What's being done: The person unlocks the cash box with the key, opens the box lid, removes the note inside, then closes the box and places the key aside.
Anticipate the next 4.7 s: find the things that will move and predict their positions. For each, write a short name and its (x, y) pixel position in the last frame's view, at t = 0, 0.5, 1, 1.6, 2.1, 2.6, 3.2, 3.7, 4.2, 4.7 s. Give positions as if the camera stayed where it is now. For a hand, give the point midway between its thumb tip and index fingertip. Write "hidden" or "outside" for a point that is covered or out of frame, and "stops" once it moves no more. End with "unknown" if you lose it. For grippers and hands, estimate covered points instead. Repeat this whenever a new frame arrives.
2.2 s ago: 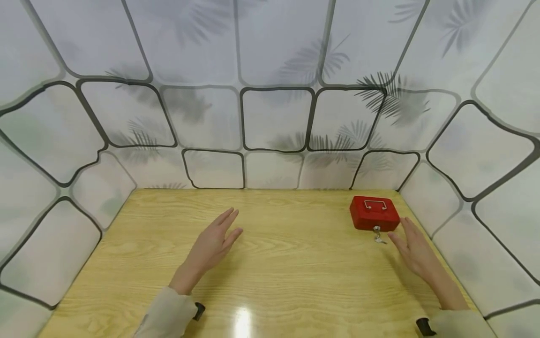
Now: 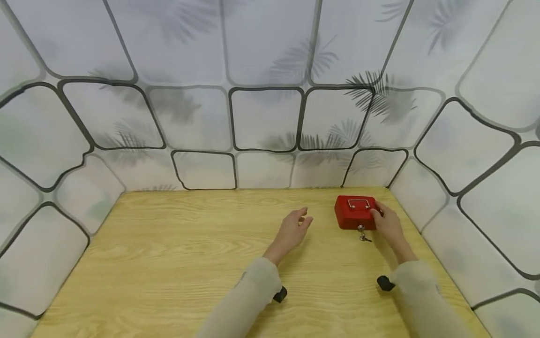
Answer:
red cash box: (356, 212) (344, 219) (333, 225) (326, 230) (315, 230) (300, 230) (283, 228) (274, 227) (266, 225) (262, 223)
small silver keys on a ring: (364, 235) (349, 243) (338, 250) (330, 255) (319, 256) (304, 255) (286, 253) (277, 252) (268, 250) (265, 249)
left hand: (309, 212) (316, 216) (319, 217) (311, 221) (301, 222) (287, 223) (270, 222) (261, 222) (253, 221) (249, 219)
right hand: (374, 204) (360, 212) (349, 218) (341, 224) (330, 226) (316, 226) (298, 224) (289, 223) (280, 221) (277, 219)

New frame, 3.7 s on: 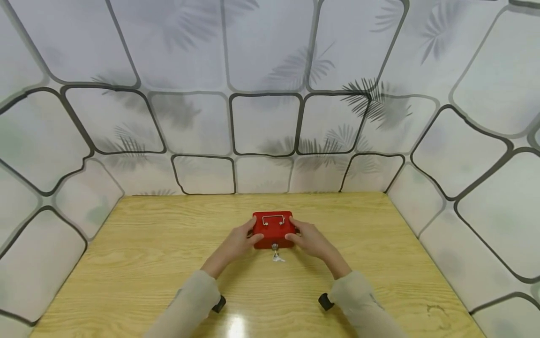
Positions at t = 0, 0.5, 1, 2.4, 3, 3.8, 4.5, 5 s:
red cash box: (273, 229) (265, 228) stops
small silver keys on a ring: (277, 254) (268, 253) (264, 251) stops
left hand: (260, 225) (252, 224) stops
right hand: (288, 226) (279, 224) (276, 222) (260, 251) (260, 252) (261, 250) stops

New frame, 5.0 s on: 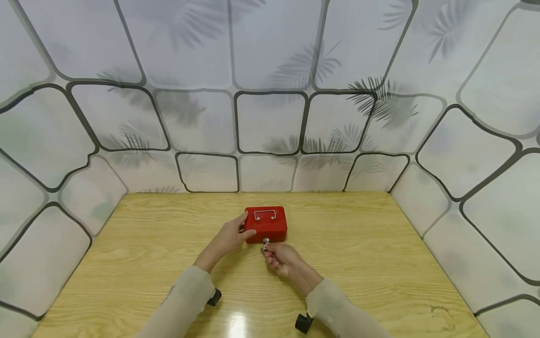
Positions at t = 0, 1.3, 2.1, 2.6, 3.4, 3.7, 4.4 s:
right hand: (265, 246) (265, 245) (290, 225) (281, 222) (281, 225) (281, 223) (281, 215)

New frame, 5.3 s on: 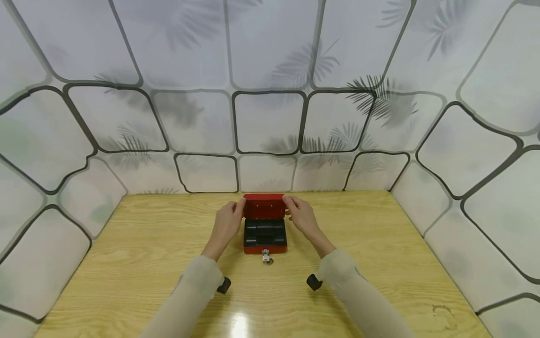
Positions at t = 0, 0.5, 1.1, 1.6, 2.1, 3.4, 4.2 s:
left hand: (244, 204) (245, 205) (245, 209) (247, 225) (248, 231) stops
right hand: (282, 198) (283, 197) (292, 198) (287, 216) (281, 229) stops

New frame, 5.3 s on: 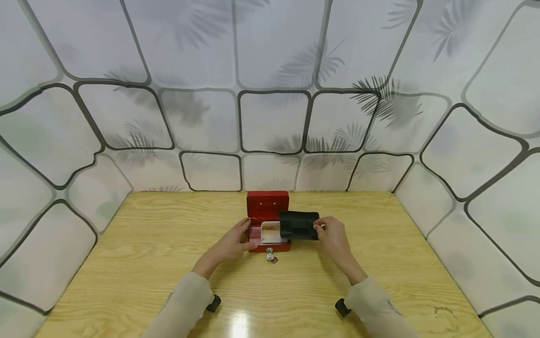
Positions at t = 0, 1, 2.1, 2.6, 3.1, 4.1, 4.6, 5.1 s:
black plastic coin tray: (299, 225) (319, 208) (313, 205) stops
right hand: (313, 226) (333, 209) (326, 204) (326, 200) (322, 200) (287, 224) (279, 230) (272, 234)

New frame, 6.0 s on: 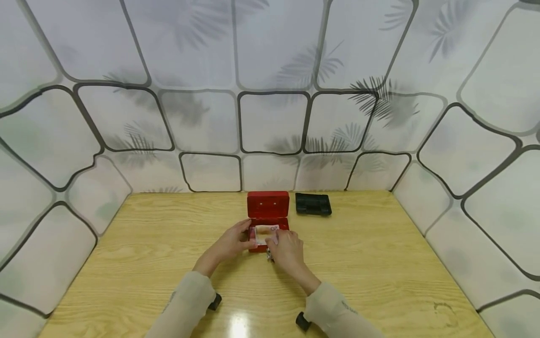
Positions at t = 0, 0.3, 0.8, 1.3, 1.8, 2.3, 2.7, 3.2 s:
folded 20 banknote: (267, 235) (267, 234) (265, 233) (262, 232) (261, 231) (265, 224) (277, 216) (312, 213)
right hand: (271, 242) (271, 241) (274, 233) (269, 233) (267, 235) (275, 228) (288, 220) (323, 218)

